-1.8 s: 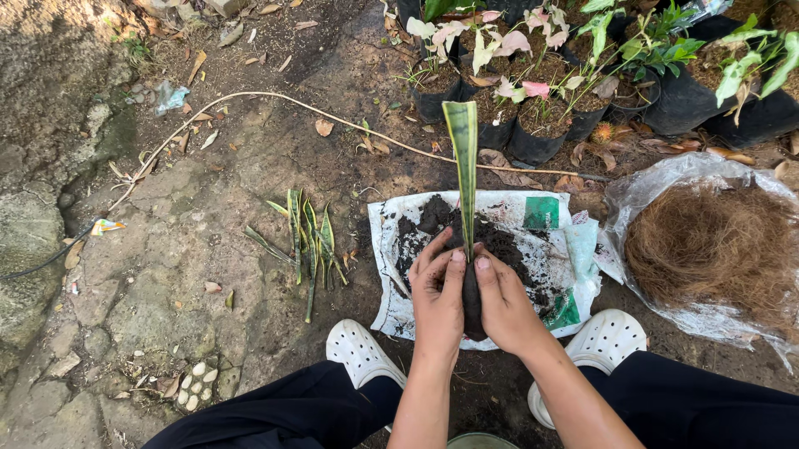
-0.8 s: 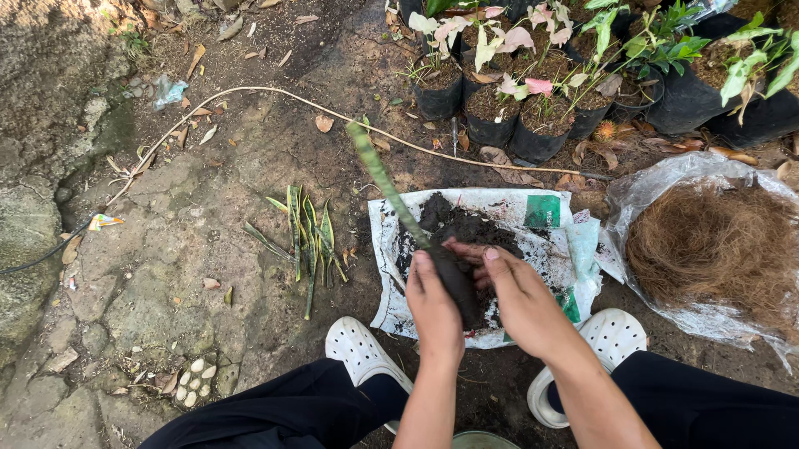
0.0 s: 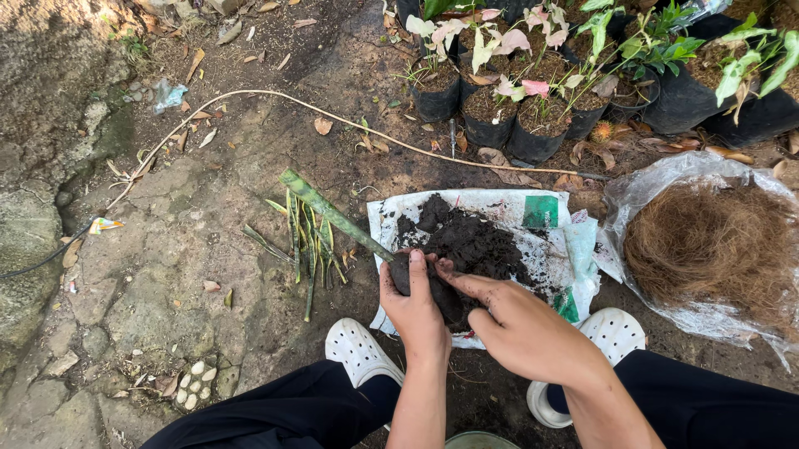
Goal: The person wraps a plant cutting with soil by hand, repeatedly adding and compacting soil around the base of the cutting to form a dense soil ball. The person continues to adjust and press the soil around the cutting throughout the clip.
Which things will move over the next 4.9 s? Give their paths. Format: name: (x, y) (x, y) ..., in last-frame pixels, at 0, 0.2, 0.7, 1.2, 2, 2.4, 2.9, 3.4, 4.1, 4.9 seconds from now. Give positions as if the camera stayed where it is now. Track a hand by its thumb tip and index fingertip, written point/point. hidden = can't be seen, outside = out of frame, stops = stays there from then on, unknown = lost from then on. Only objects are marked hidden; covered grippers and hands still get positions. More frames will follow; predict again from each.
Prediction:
snake plant cutting with soil ball: (401, 266) (398, 265) (397, 266) (426, 266) (458, 255) (464, 250) (455, 261) (472, 263) (470, 267) (458, 256)
left hand: (414, 254)/(414, 254) (413, 253)/(411, 253) (411, 254)/(411, 254) (405, 257)/(423, 253) (443, 255)/(450, 234) (450, 257)/(466, 235) (439, 250)/(460, 233) (451, 259)/(474, 242) (446, 251)/(484, 241) (467, 261)/(477, 249)
right hand: (478, 312)/(453, 277) (476, 314)/(451, 270) (480, 302)/(456, 280) (488, 271)/(467, 261) (473, 264)/(463, 248) (474, 261)/(463, 243) (471, 252)/(453, 254) (504, 249)/(464, 251) (502, 249)/(468, 247) (495, 253)/(459, 257)

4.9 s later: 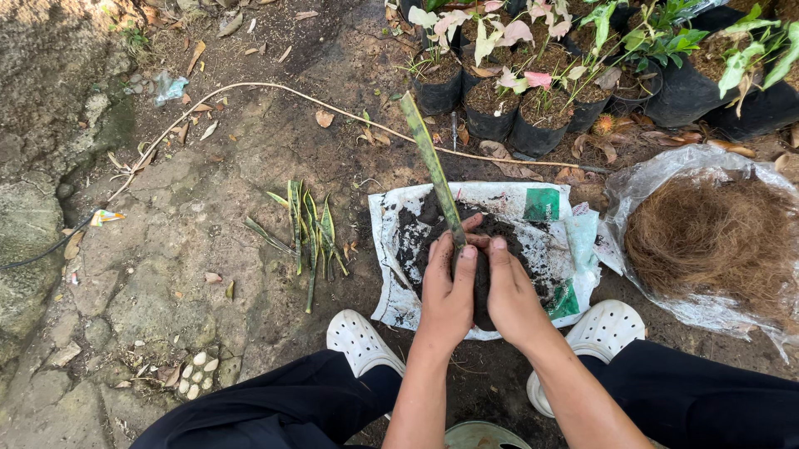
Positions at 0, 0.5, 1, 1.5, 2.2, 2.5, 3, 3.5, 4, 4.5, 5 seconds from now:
snake plant cutting with soil ball: (462, 244) (454, 257) (453, 249) (478, 238) (478, 245) (445, 252) (458, 250) (453, 250) (471, 256) stops
left hand: (471, 249)/(481, 238) (432, 237)/(466, 242) (429, 237)/(434, 213) (447, 242)/(466, 218) (460, 246)/(471, 226) (422, 242)/(452, 242) (443, 247)/(454, 238) (432, 237)/(468, 231) (453, 248)/(477, 223) (456, 247)/(465, 224) (451, 245)/(468, 227)
right hand: (499, 242)/(463, 246) (468, 260)/(451, 250) (459, 257)/(448, 246) (499, 238)/(479, 224) (493, 240)/(485, 232) (493, 240)/(468, 233) (482, 249)/(452, 253) (485, 252)/(457, 243) (490, 248)/(459, 244) (477, 247)/(457, 245) (483, 245)/(456, 248)

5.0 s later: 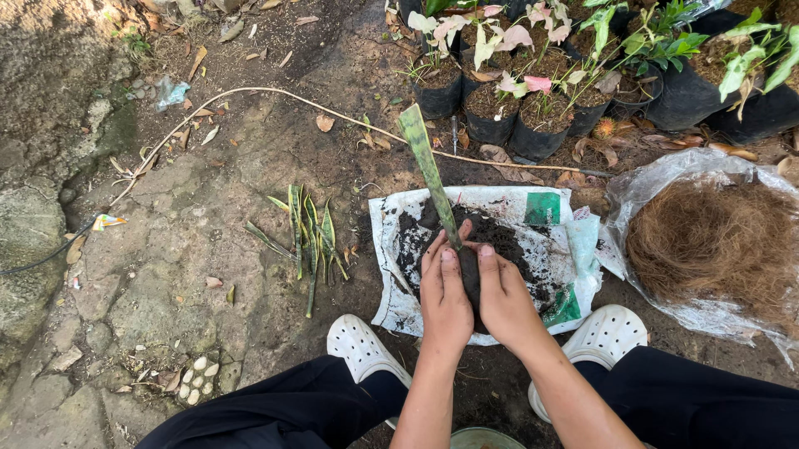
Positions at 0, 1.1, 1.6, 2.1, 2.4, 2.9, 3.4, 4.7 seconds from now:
snake plant cutting with soil ball: (466, 258) (463, 260) (466, 253) (472, 251) (473, 250) (480, 249) (479, 250) (467, 263)
left hand: (450, 251)/(467, 232) (438, 249)/(466, 230) (442, 251)/(462, 226) (460, 256)/(461, 222) (477, 264)/(459, 227) (462, 256)/(470, 228) (479, 265)/(469, 232) (455, 249)/(465, 238)
right hand: (482, 250)/(455, 252) (498, 246)/(462, 248) (497, 245)/(463, 251) (494, 245)/(468, 246) (492, 245)/(468, 244) (502, 241)/(478, 236) (504, 243)/(479, 237) (483, 269)/(464, 244)

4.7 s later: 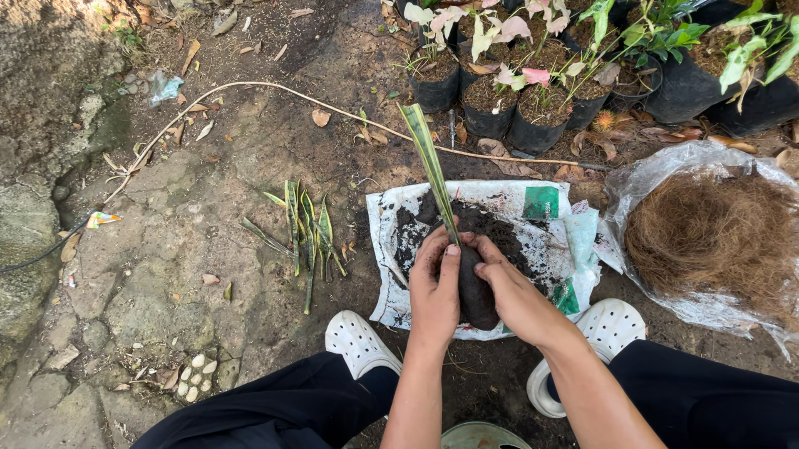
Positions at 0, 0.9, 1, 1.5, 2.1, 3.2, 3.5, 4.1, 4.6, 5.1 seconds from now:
snake plant cutting with soil ball: (466, 258) (454, 250) (451, 244) (457, 248) (457, 250) (481, 256) (478, 253) (465, 254) (463, 249) (474, 248)
left hand: (454, 244)/(464, 233) (435, 242)/(445, 227) (427, 244)/(442, 228) (437, 248)/(445, 226) (426, 242)/(457, 229) (468, 258)/(485, 237) (469, 260)/(485, 239) (449, 249)/(465, 231) (444, 246)/(468, 230) (474, 259)/(467, 232)
right hand: (482, 264)/(462, 239) (478, 248)/(458, 244) (472, 252)/(463, 235) (461, 261)/(449, 242) (454, 279)/(451, 243) (491, 242)/(464, 244) (486, 244)/(463, 245) (497, 241)/(459, 241) (483, 243)/(460, 253) (497, 246)/(470, 247)

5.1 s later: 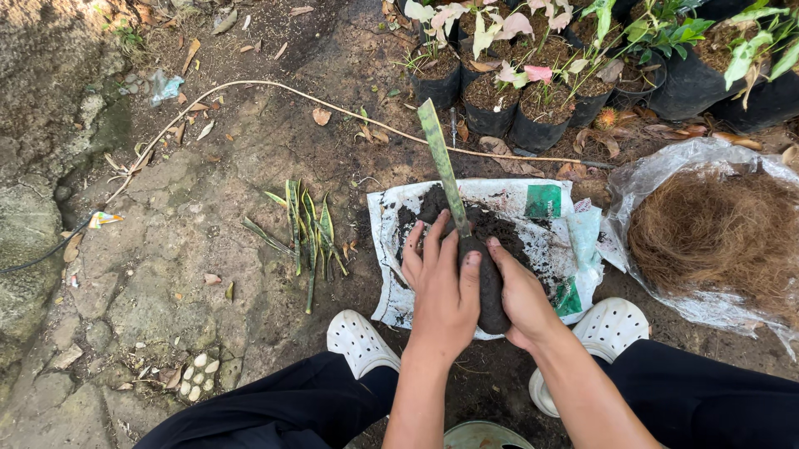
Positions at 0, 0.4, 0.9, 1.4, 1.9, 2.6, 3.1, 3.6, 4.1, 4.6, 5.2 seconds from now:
left hand: (470, 258)/(463, 230) (497, 269)/(463, 228) (461, 254)/(471, 234) (486, 261)/(476, 222) (505, 279)/(468, 224) (457, 253)/(476, 226) (452, 250)/(475, 230) (444, 243)/(467, 226) (433, 248)/(450, 224) (446, 247)/(463, 236) (437, 248)/(455, 232)
right hand: (494, 244)/(467, 245) (503, 241)/(476, 241) (485, 244)/(460, 236) (509, 236)/(481, 235) (513, 233)/(478, 235) (492, 241)/(468, 234) (471, 262)/(468, 232) (509, 238)/(464, 238) (491, 245)/(457, 239) (482, 247)/(450, 245) (490, 249)/(458, 247)

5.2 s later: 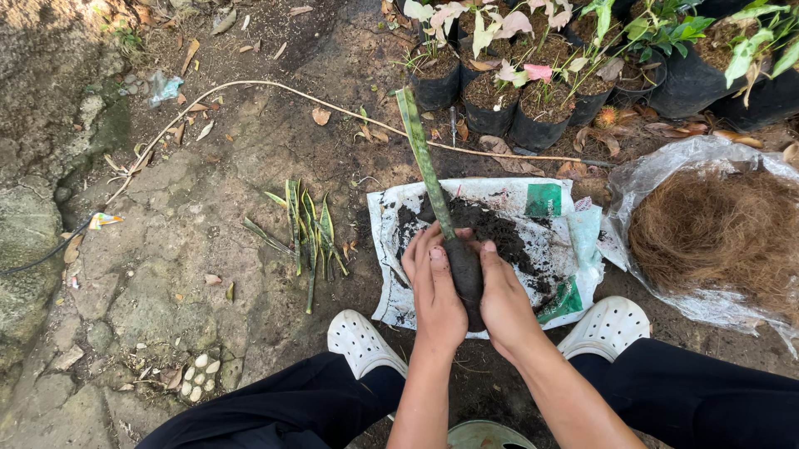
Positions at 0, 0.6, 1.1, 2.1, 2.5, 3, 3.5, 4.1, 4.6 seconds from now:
snake plant cutting with soil ball: (457, 252) (461, 249) (476, 243) (467, 239) (464, 253) (464, 247) (427, 262) (422, 245) (417, 242)
left hand: (435, 248)/(453, 233) (431, 247)/(460, 230) (495, 272)/(476, 223) (464, 247)/(471, 228) (449, 247)/(466, 234) (439, 246)/(455, 231) (404, 248)/(437, 252) (447, 247)/(445, 241) (442, 243)/(437, 239)
right hand: (489, 249)/(458, 247) (495, 238)/(460, 238) (509, 234)/(473, 238) (491, 241)/(468, 234) (484, 243)/(457, 249) (504, 235)/(463, 239) (582, 201)/(526, 205) (512, 286)/(528, 265) (513, 266)/(517, 242)

